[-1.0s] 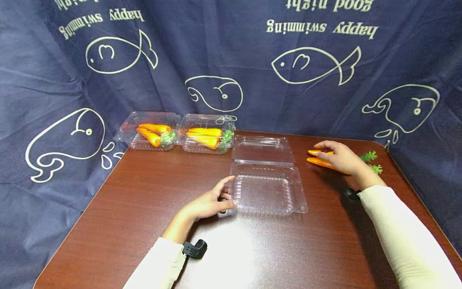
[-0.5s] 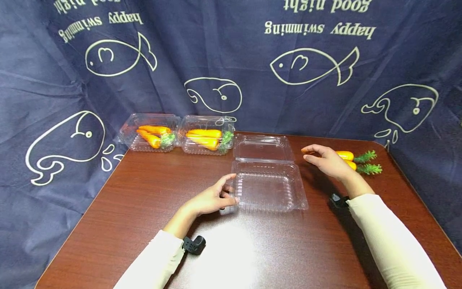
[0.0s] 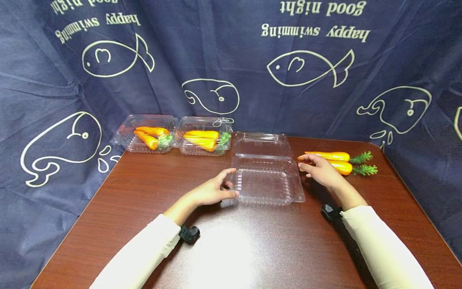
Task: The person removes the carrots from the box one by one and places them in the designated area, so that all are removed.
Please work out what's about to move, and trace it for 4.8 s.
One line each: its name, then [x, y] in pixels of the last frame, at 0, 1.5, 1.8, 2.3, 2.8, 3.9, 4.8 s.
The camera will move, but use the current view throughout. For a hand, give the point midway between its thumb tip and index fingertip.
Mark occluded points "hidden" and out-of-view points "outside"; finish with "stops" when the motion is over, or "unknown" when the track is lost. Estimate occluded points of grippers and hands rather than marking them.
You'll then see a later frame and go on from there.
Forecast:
clear plastic clamshell box with carrots: [204, 136] [204, 136] [204, 136] [204, 136] [204, 137] [201, 144] [199, 156]
orange carrot with green top: [204, 134] [204, 134] [204, 134] [210, 134] [212, 135] [211, 143] [208, 155]
left hand: [241, 181] [228, 160] [224, 151] [219, 133] [218, 136] [218, 146] [215, 159]
right hand: [303, 162] [311, 167] [310, 168] [309, 169] [310, 170] [301, 168] [298, 168]

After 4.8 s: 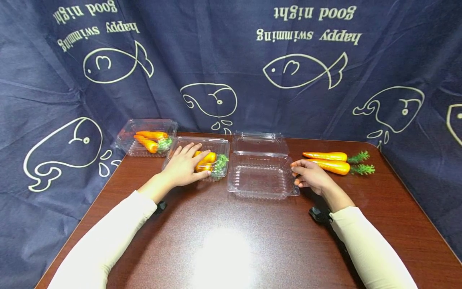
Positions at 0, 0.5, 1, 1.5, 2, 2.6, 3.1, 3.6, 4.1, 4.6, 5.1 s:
empty clear plastic clamshell box: [262, 165] [260, 165] [255, 164] [252, 164] [248, 163] [241, 163] [238, 162] [235, 162] [235, 162] [228, 161] [217, 159]
clear plastic clamshell box with carrots: [198, 158] [193, 166] [187, 173] [182, 180] [176, 186] [168, 194] [163, 200] [160, 204] [156, 208] [156, 208] [160, 208]
orange carrot with green top: [206, 157] [203, 163] [198, 170] [192, 178] [187, 183] [181, 191] [176, 196] [173, 199] [169, 203] [169, 203] [174, 203]
left hand: [214, 161] [208, 170] unknown
right hand: [296, 168] [294, 167] [289, 167] [286, 166] [282, 165] [275, 164] [272, 164] [270, 163] [269, 163] [262, 163] [250, 161]

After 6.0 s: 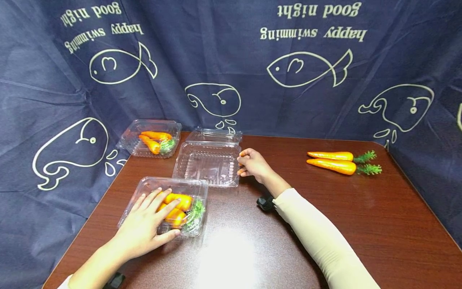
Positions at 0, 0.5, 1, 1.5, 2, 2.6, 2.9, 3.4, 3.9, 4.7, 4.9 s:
clear plastic clamshell box with carrots: [166, 206] [176, 207] [190, 214] [207, 219] [216, 218] [235, 220] [242, 223] [260, 221] [272, 220] [284, 219] [286, 218]
orange carrot with green top: [180, 201] [188, 202] [200, 207] [215, 212] [224, 212] [242, 214] [248, 216] [265, 215] [276, 214] [281, 211] [283, 210]
left hand: [183, 217] [193, 219] [209, 226] [224, 233] [233, 233] [253, 233] [259, 235] [275, 235] [286, 230] [245, 197] [240, 198]
right hand: [242, 158] [238, 159] [233, 160] [232, 163] [231, 161] [242, 158] [253, 159] [272, 171] [286, 193] [301, 195] [302, 194]

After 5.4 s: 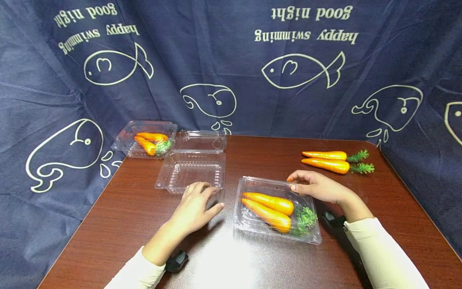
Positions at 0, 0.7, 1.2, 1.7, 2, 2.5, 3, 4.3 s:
clear plastic clamshell box with carrots: [276, 210] [268, 196] [267, 190] [264, 187] stops
orange carrot with green top: [273, 203] [266, 192] [265, 187] [263, 184] stops
left hand: [225, 198] [239, 205] stops
right hand: [294, 187] [287, 176] [284, 171] [283, 167] [287, 166] [295, 192] [301, 197] [299, 204]

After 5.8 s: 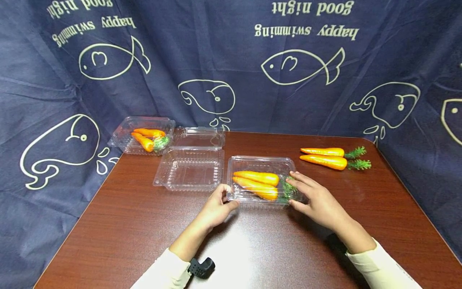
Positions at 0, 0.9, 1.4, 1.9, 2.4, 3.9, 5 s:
right hand: [292, 193] [294, 191] [290, 191] [292, 191] [296, 184] [291, 141] [287, 146]

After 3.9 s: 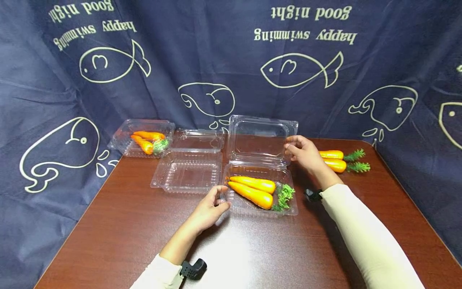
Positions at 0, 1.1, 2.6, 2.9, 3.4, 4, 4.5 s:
orange carrot with green top: [258, 184] [258, 184] [251, 182] [251, 182] [251, 180] [254, 170] [267, 164]
right hand: [291, 143] [287, 148] [255, 182] [256, 184] [256, 182] [260, 170] [273, 164]

